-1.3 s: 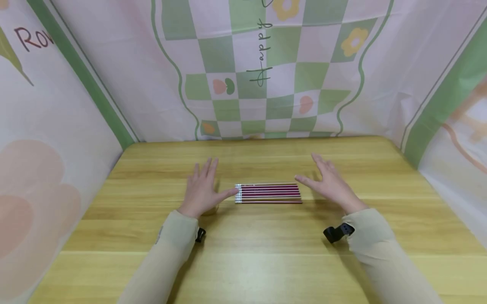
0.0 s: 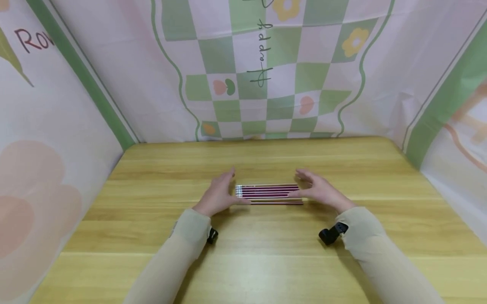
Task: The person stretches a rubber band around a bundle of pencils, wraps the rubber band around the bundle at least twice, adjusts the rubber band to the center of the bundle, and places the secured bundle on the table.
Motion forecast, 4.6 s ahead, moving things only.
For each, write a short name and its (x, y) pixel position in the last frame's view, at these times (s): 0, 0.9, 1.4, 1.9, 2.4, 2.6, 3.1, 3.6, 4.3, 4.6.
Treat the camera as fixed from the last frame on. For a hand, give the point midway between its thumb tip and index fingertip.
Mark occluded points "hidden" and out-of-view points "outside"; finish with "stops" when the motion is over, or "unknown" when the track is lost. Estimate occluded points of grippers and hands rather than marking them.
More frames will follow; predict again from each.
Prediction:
left hand: (253, 185) (257, 195) (257, 195) (257, 196) (257, 197) (257, 197) (257, 197) stops
right hand: (303, 181) (298, 192) (296, 194) (295, 194) (295, 195) stops

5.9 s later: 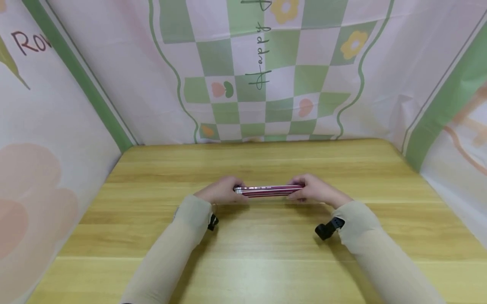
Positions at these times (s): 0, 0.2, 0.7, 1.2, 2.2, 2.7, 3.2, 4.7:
thin rubber band: hidden hidden hidden (203, 207) (203, 207) (203, 207) (203, 207) (214, 203)
left hand: (259, 197) (260, 191) (262, 187) (264, 189) (264, 191) (259, 189) (239, 185) (227, 187)

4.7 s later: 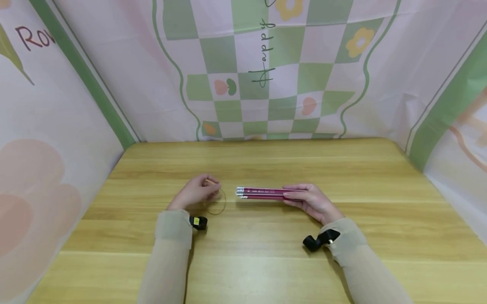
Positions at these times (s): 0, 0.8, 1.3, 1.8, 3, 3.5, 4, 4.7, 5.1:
bundle of red pencils: (272, 193) (272, 194) (272, 193) (272, 193) (271, 189) (272, 186) (275, 177) stops
thin rubber band: (216, 201) (222, 190) (233, 189) (247, 193) (254, 190) (253, 186) (256, 178) stops
left hand: (229, 185) (238, 177) (247, 178) (261, 184) (266, 185) (266, 189) (271, 194) (271, 191) (271, 187)
right hand: (295, 192) (295, 192) (295, 191) (295, 191) (296, 188) (297, 183) (298, 177) stops

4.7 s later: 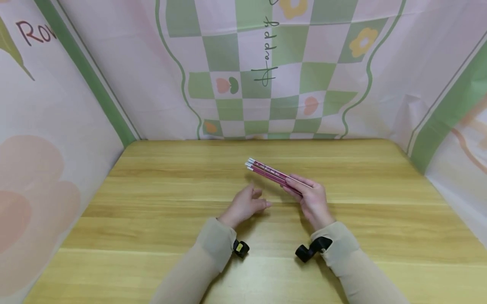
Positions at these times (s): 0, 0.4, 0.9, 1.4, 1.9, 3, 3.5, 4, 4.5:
thin rubber band: (258, 179) (258, 179) (255, 180) (252, 182) (253, 188) (260, 180) stops
left hand: (272, 191) (272, 186) (267, 184) (264, 183) (267, 186) (273, 182) (278, 185) (281, 191) (273, 186)

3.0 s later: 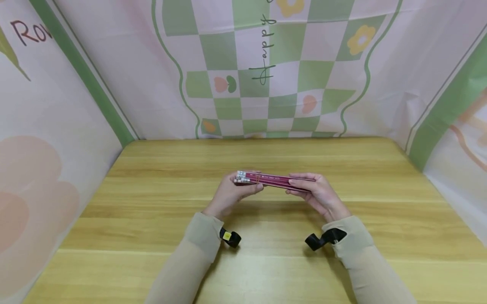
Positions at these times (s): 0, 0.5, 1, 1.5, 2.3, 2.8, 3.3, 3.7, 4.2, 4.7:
thin rubber band: (258, 179) (260, 176) (262, 176) (261, 178) (260, 178) (261, 183) (261, 186) (265, 185) stops
left hand: (271, 181) (277, 184) (280, 190) (271, 185) (268, 180) (270, 183) (272, 187) stops

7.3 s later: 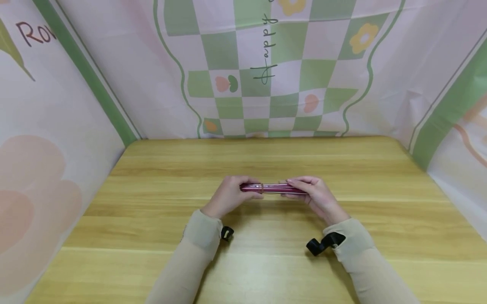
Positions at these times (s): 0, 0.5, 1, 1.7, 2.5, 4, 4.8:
right hand: (298, 181) (300, 184) (296, 190) (296, 191) (295, 190) (295, 189) (293, 193)

